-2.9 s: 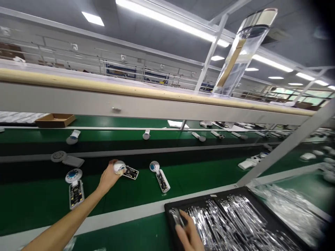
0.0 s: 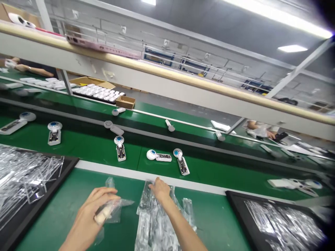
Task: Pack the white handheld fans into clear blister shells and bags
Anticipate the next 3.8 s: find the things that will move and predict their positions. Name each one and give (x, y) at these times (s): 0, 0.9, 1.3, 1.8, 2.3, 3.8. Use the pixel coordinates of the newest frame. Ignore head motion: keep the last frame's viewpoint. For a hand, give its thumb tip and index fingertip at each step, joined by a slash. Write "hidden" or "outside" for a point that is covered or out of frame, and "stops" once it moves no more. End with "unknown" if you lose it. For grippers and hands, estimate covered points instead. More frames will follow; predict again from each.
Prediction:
bunch of clear plastic bags: (111, 206) (117, 223) (121, 214) (112, 226) (111, 223) (107, 245)
left hand: (112, 201)/(117, 201) (123, 203)/(121, 211) (121, 200)/(121, 203) (120, 203)/(117, 210) (117, 198)/(114, 204) (108, 227)/(103, 237)
right hand: (153, 183)/(155, 182) (150, 193)/(152, 186) (168, 193)/(162, 190) (157, 189)/(159, 185) (162, 193)/(151, 185) (139, 218)/(133, 213)

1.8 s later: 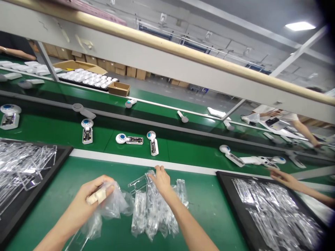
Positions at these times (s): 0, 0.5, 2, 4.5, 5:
bunch of clear plastic bags: (107, 206) (106, 203) (104, 221) (81, 243) (115, 231)
left hand: (115, 186)/(112, 192) (111, 181)/(110, 187) (103, 207)/(99, 215) (90, 213)/(91, 208) (114, 228)/(114, 218)
right hand: (153, 173)/(155, 169) (158, 176)/(147, 170) (134, 198)/(129, 194) (150, 189)/(143, 197) (152, 201)/(147, 193)

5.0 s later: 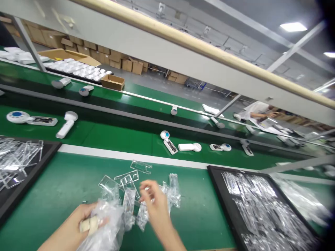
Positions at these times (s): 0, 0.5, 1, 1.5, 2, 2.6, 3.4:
bunch of clear plastic bags: (105, 227) (137, 219) (158, 214) (169, 213) (159, 216) (125, 246) (132, 239)
clear plastic bag: (174, 190) (175, 189) (182, 196) (199, 201) (204, 200) hidden hidden
right hand: (143, 196)/(139, 188) (172, 179)/(177, 174) (186, 185)/(182, 179) (196, 187)/(191, 188) (206, 187)/(199, 188) (156, 194)/(154, 186) (158, 189)/(155, 193)

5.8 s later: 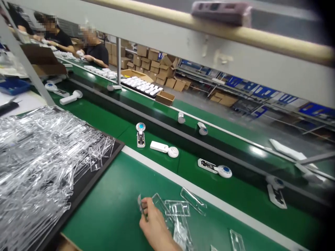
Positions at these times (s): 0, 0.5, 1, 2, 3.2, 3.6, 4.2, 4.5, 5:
white handheld fan: (164, 149) (164, 149) (191, 155) (261, 206) (156, 134) stops
white handheld fan: (215, 168) (215, 168) (215, 168) (215, 168) (215, 168) (196, 152) (319, 230) (315, 243) (325, 227)
clear plastic shell: (142, 206) (180, 206) (240, 207) (287, 236) (154, 138) stops
clear plastic shell: (194, 200) (194, 200) hidden hidden (194, 201) (225, 228) (241, 213) (246, 228) (259, 218)

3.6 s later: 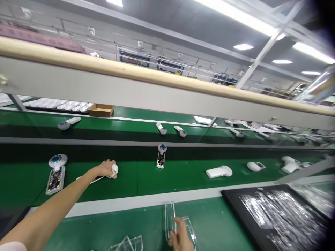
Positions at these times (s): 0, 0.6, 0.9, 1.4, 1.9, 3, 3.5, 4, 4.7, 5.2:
white handheld fan: (107, 173) (147, 247) outside (149, 240) (136, 239) (72, 168) (40, 175) stops
white handheld fan: (161, 155) (161, 155) (161, 155) (161, 155) (161, 155) (161, 155) (150, 162) (126, 176) outside outside
clear plastic shell: (170, 220) (151, 222) (151, 242) (151, 228) (148, 232) (73, 175) (40, 182) stops
clear plastic shell: hidden hidden hidden hidden hidden (122, 247) hidden hidden (137, 234) (143, 237)
left hand: (114, 176)/(115, 167) (136, 178)/(134, 170) (140, 189)/(138, 182) (133, 179)/(134, 176) (138, 201)/(139, 195) (82, 158)/(68, 153) unknown
right hand: (176, 227)/(175, 217) (150, 225)/(153, 201) (151, 238)/(150, 214) (154, 229)/(155, 202) (154, 226)/(153, 203) outside unknown

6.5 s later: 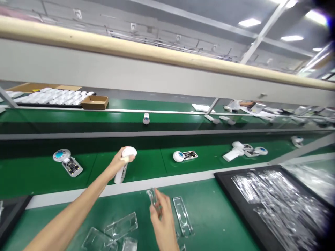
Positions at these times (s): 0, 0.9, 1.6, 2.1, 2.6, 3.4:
white handheld fan: (125, 163) (145, 184) (150, 182) (114, 157) stops
white handheld fan: (185, 156) (185, 156) (185, 156) (165, 159) (173, 171) (160, 184)
clear plastic shell: (154, 200) (155, 203) (163, 195) hidden hidden hidden
clear plastic shell: (183, 216) (183, 216) (183, 216) (181, 217) (163, 176) (163, 182)
left hand: (133, 158)/(132, 151) (158, 186)/(157, 179) (160, 179)/(154, 174) (152, 156)/(145, 157) (166, 159)/(157, 155) (167, 176)/(161, 171)
right hand: (153, 209)/(152, 191) (158, 208)/(158, 186) (182, 193)/(170, 197) (192, 220)/(180, 217) (172, 182)/(173, 167) (176, 178)/(169, 177)

